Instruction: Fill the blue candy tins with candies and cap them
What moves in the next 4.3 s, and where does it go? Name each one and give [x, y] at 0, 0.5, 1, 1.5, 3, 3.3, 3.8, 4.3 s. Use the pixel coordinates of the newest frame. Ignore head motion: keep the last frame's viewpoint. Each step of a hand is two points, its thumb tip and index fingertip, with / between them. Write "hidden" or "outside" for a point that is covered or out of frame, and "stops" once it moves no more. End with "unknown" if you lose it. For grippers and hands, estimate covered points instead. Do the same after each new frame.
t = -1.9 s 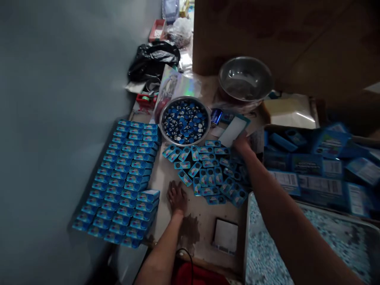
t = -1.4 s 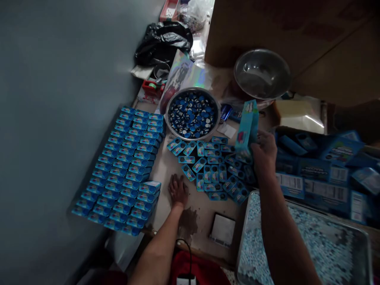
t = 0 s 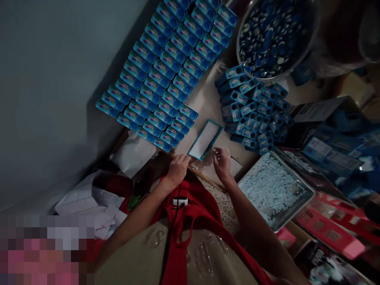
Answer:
bunch of three blue candy tins: [185, 120] [184, 120] [185, 121] [186, 119] [219, 133] stops
bunch of three blue candy tins: [169, 140] [169, 140] [169, 140] [169, 140] [169, 140] [166, 138] [203, 155] [206, 150]
left hand: [187, 163]/[191, 160] [181, 161]/[182, 152] [175, 157]/[184, 147] [174, 154]/[185, 145] [176, 163]/[178, 161] [157, 162]/[156, 160] [189, 161]/[190, 155] [195, 155]/[196, 152]
right hand: [215, 153]/[214, 150] [183, 131]/[189, 106] [181, 131]/[190, 105] [183, 129]/[189, 101] [180, 149]/[193, 127] [158, 144]/[168, 123] [194, 167]/[196, 156] [199, 159]/[201, 147]

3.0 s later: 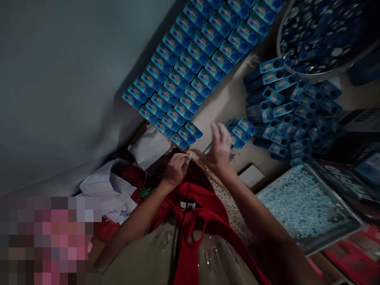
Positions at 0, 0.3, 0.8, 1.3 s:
bunch of three blue candy tins: [186, 136] [183, 133] [220, 155] [223, 151]
left hand: [190, 159]/[192, 158] [171, 156]/[170, 154] [204, 159]/[206, 153] [211, 154]/[212, 151]
right hand: [196, 145]/[213, 123] [174, 138]/[187, 117] [209, 166]/[213, 155] [215, 159]/[219, 146]

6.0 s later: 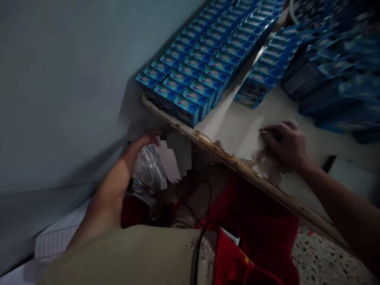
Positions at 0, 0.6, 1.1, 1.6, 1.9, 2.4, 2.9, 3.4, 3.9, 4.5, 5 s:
stack of flat white carton blanks: [171, 158] [270, 216] [262, 169] [254, 168] [267, 171] [297, 180] [291, 189] [285, 197] stops
white and blue foldable carton: hidden hidden hidden hidden hidden [302, 177] [272, 188] [269, 188] [277, 190] [266, 187] [264, 176]
left hand: [166, 140]/[162, 138] [263, 134]/[221, 98] [279, 132]/[295, 113] [257, 136]/[271, 114] [276, 126]/[289, 109] [287, 117]/[271, 109] unknown
right hand: [265, 134]/[265, 131] [318, 166]/[314, 151] [348, 182]/[343, 170] [280, 152]/[292, 132] [306, 152]/[317, 132] [368, 162]/[344, 138] [331, 170]/[320, 148] [307, 156]/[291, 148] [308, 151]/[309, 135] [291, 148]/[289, 146] unknown

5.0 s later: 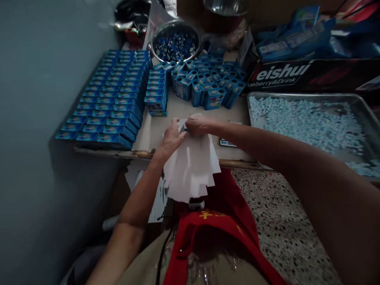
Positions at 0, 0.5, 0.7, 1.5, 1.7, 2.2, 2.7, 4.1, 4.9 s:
white and blue foldable carton: [190, 161] [182, 136] [185, 136] [181, 140] [182, 138] [183, 142] [184, 141] [186, 138] [191, 161]
left hand: [184, 133]/[181, 121] [186, 148]/[185, 151] [185, 136]/[181, 142] [186, 150]/[181, 150] [187, 152]/[180, 154] [182, 154]/[184, 154] [183, 132]/[180, 138] [178, 151]/[178, 152] [188, 142]/[181, 136]

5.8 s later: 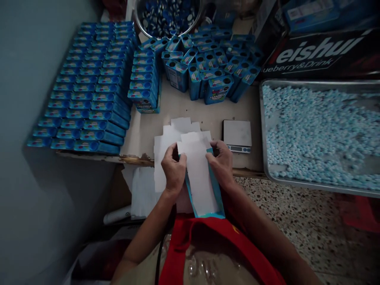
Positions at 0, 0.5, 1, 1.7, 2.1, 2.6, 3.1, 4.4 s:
white and blue foldable carton: [201, 178] [205, 185] [204, 188] [204, 190] [204, 190] [205, 188] [210, 163] [251, 60]
left hand: [182, 153]/[181, 144] [188, 160]/[194, 155] [192, 158]/[196, 158] [198, 162]/[196, 154] [194, 160]/[196, 159] [191, 158]/[193, 159] [182, 149]/[184, 148] [178, 138]/[174, 123]
right hand: [209, 153]/[206, 145] [210, 161]/[203, 156] [210, 159]/[203, 155] [212, 166]/[204, 150] [205, 162]/[201, 157] [199, 157]/[199, 158] [207, 149]/[208, 143] [238, 91]/[237, 98]

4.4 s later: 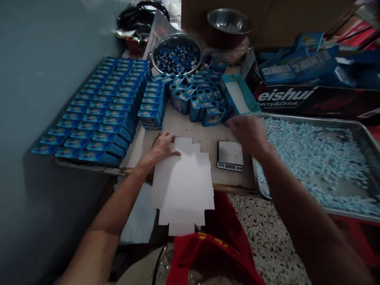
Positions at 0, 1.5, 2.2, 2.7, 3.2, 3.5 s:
white and blue foldable carton: [183, 186] [189, 192] [190, 196] [190, 195] [181, 179] [177, 175]
left hand: [179, 153]/[176, 140] [179, 154]/[178, 151] [178, 158]/[177, 148] [176, 159]/[174, 158] [181, 181]/[178, 170] [184, 199]/[187, 201]
right hand: [232, 118]/[231, 123] [194, 156]/[189, 157] [188, 154]/[187, 158] unknown

